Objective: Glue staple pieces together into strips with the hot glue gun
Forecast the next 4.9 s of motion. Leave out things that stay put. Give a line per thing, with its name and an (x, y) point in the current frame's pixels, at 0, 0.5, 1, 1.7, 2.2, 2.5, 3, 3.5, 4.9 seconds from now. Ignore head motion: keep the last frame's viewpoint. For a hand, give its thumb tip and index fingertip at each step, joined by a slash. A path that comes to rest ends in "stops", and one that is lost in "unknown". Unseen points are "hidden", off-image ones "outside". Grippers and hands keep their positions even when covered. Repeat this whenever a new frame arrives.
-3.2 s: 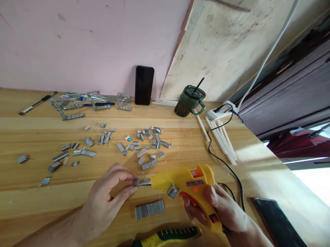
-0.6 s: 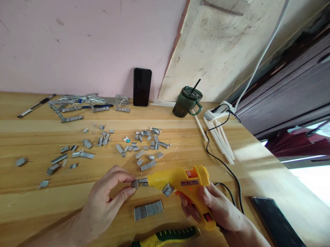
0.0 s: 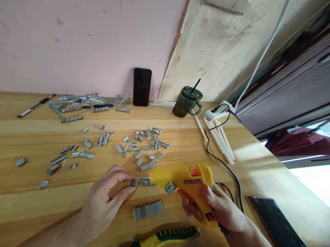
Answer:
yellow hot glue gun: (186, 185) (185, 185) (184, 188) (185, 189) (184, 189) (184, 189) (184, 187) (184, 185) (190, 156)
right hand: (203, 187)/(183, 204) (202, 187)/(182, 203) (201, 190)/(182, 205) (204, 193)/(183, 206) (202, 193)/(184, 208) (201, 193)/(182, 207) (202, 189)/(181, 204) (201, 187)/(181, 205) (159, 185)/(156, 184)

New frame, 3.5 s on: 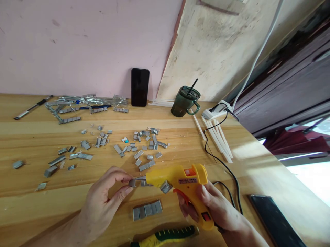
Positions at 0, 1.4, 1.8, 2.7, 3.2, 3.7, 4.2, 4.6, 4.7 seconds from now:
yellow hot glue gun: (182, 185) (188, 156) stops
left hand: (127, 184)/(131, 182) (133, 183)/(135, 185) (132, 183)/(134, 186) (133, 184)/(135, 186) (133, 184)/(135, 186) (132, 188)/(136, 186) (131, 184)/(132, 188) stops
right hand: (198, 186)/(179, 204) (158, 185)/(154, 184) (151, 185)/(149, 185) (150, 183)/(149, 186) (150, 182)/(149, 185) (150, 183)/(148, 184) (147, 187)/(146, 183) (146, 184)/(143, 185) (146, 184)/(143, 184)

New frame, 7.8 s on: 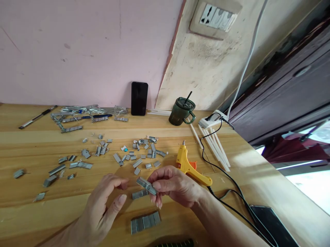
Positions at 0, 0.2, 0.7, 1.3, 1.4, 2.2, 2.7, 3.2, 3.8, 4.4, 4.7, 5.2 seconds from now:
small staple piece: (135, 196) (135, 196) (135, 196) (135, 196) (135, 196) (135, 194) (135, 189) (137, 180) stops
short staple strip: (143, 193) (143, 193) (143, 193) (143, 193) (143, 193) (142, 192) (142, 188) (144, 178) stops
long staple strip: (146, 186) (146, 187) (132, 205) (126, 196) (123, 191) (122, 186) (123, 187) (127, 192) (132, 197) stops
small staple piece: (148, 165) (148, 165) (148, 165) (148, 165) (148, 165) (148, 165) (148, 165) (148, 165) (148, 165) (148, 165) (150, 177) (150, 193)
left hand: (124, 192)/(128, 183) (126, 196)/(129, 183) (135, 209)/(137, 195) (128, 195)/(131, 193) (125, 190)/(128, 188) (124, 187)/(127, 183) (125, 188)/(127, 185) (128, 192)/(130, 189) (131, 196)/(134, 198) (129, 197)/(133, 199) (132, 195)/(136, 196) (132, 196)/(137, 195)
right hand: (155, 184)/(148, 189) (150, 192)/(145, 189) (142, 204)/(135, 199) (150, 179)/(146, 178) (152, 178)/(147, 177) (145, 192)/(145, 192) (143, 191)/(146, 190) (146, 181)/(146, 180) (151, 161)/(146, 162) (150, 166)/(148, 165) (151, 181)/(150, 180) (151, 196)/(150, 195)

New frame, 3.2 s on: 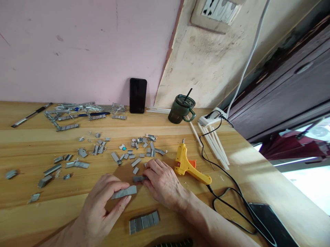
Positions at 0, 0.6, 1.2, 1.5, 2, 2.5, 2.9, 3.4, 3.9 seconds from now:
long staple strip: (124, 192) (130, 197) (130, 197) (131, 196) stops
small staple piece: (146, 165) (146, 165) (146, 164) (147, 177) (147, 193) (145, 193) stops
left hand: (126, 192)/(128, 190) (129, 196)/(133, 197) (128, 197)/(131, 199) (130, 195)/(134, 196) (131, 196)/(135, 194) (130, 196)/(132, 195) stops
right hand: (144, 180)/(145, 179) (149, 160)/(145, 161) (148, 165)/(147, 164) (150, 180)/(149, 179) (150, 196)/(148, 194) (148, 196)/(146, 195) (146, 197)/(144, 197) stops

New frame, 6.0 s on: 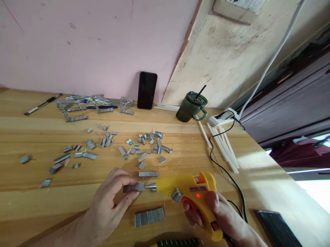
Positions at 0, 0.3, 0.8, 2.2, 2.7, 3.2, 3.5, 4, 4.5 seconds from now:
right hand: (212, 195)/(183, 211) (211, 198)/(184, 212) (214, 201)/(185, 214) (210, 199)/(185, 211) (211, 203)/(187, 213) (212, 203)/(188, 214) (213, 206)/(186, 214) stops

